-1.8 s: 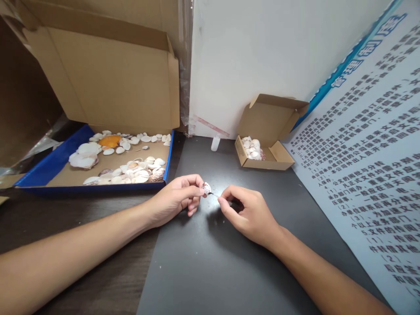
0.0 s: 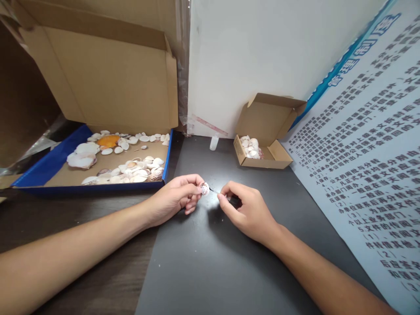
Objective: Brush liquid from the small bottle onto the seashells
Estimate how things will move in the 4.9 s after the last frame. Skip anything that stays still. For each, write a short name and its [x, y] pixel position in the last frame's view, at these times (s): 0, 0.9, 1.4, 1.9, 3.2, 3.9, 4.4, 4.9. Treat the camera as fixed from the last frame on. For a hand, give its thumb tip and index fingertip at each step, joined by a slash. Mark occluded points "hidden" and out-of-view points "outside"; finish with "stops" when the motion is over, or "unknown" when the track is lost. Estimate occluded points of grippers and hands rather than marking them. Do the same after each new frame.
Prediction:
left hand: [206, 191]/[202, 192] [207, 195]/[201, 197] [211, 197]/[202, 199] [210, 200]/[202, 200] [211, 198]/[204, 200] stops

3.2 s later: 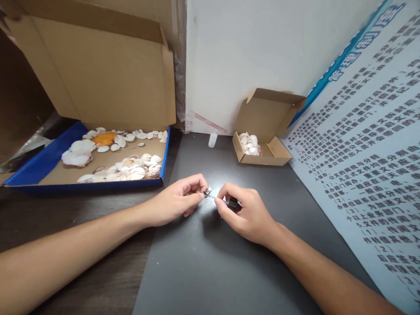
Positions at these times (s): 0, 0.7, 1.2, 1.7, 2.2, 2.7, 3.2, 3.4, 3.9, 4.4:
small applicator brush with black cap handle: [222, 200] [223, 199] [224, 196] [228, 194] [228, 191] [223, 201] [224, 198] [230, 189] [225, 194] [223, 192]
left hand: [209, 195]/[202, 197] [209, 194]/[202, 197] [209, 193]/[203, 196] [210, 192]/[204, 195] [211, 193]/[205, 196] [211, 192]/[204, 194] [211, 192]/[204, 194] [211, 192]/[205, 195] [211, 188]/[204, 194] [207, 186]/[202, 193]
right hand: [218, 201]/[222, 207] [218, 201]/[224, 208] [220, 198]/[226, 204] [222, 194]/[226, 200] [223, 192]/[227, 198] [218, 201]/[224, 208] [221, 197]/[225, 204] [225, 190]/[229, 198] [221, 197]/[222, 201] [221, 195]/[220, 198]

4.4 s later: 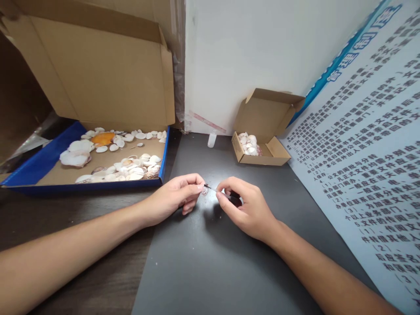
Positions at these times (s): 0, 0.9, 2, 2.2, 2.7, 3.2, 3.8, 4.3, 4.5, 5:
small applicator brush with black cap handle: [222, 192] [225, 192] [218, 195] [224, 189] [228, 122] [220, 119] [220, 119] [219, 122] [218, 123] [214, 127]
right hand: [220, 195]/[219, 198] [224, 193]/[224, 200] [218, 199]/[218, 204] [224, 191]/[224, 196] [230, 122]/[227, 126] [223, 118]/[219, 121] [221, 116]/[218, 121] [218, 119]/[217, 124] [216, 119]/[216, 123] [212, 123]/[213, 125]

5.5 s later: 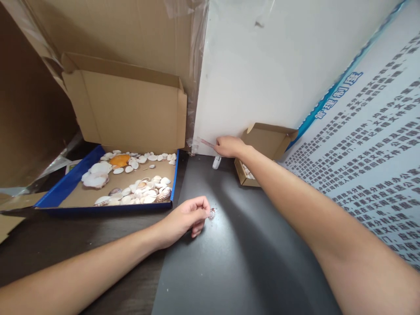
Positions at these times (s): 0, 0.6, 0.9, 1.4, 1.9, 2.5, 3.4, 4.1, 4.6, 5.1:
small applicator brush with black cap handle: [219, 151] [235, 175] [233, 201] [230, 207] [228, 212] [229, 216] [228, 217] [229, 217] [230, 212] [228, 221]
left hand: [214, 213]/[206, 216] [210, 204]/[203, 209] [212, 206]/[208, 209] [215, 210]/[209, 211] stops
right hand: [215, 147]/[218, 149] [237, 168]/[235, 173] [234, 194]/[235, 200] [229, 204]/[231, 211] [225, 214]/[224, 216] [225, 216]/[222, 218] [224, 217]/[222, 219] [225, 217]/[223, 219] [227, 212]/[227, 215] [224, 220]/[222, 223]

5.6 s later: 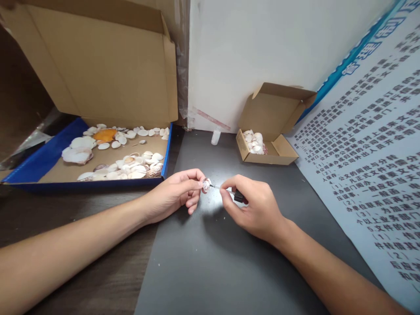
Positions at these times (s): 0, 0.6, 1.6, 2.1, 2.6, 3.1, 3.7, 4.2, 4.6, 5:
left hand: [209, 184]/[203, 187] [207, 185]/[202, 187] [206, 189]/[201, 189] [205, 192]/[201, 191] [210, 194]/[203, 195] [211, 193]/[204, 194] [212, 187]/[204, 187] [209, 189]/[204, 186] stops

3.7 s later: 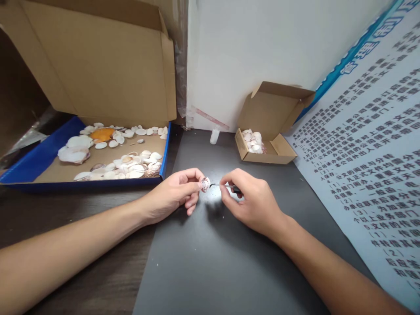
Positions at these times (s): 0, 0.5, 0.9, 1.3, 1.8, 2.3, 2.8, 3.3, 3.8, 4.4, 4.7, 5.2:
left hand: [210, 186]/[203, 186] [208, 189]/[202, 186] [206, 190]/[200, 186] [205, 190]/[197, 187] [208, 193]/[203, 190] [209, 192]/[204, 192] [208, 192]/[203, 191] [209, 193]/[203, 192] stops

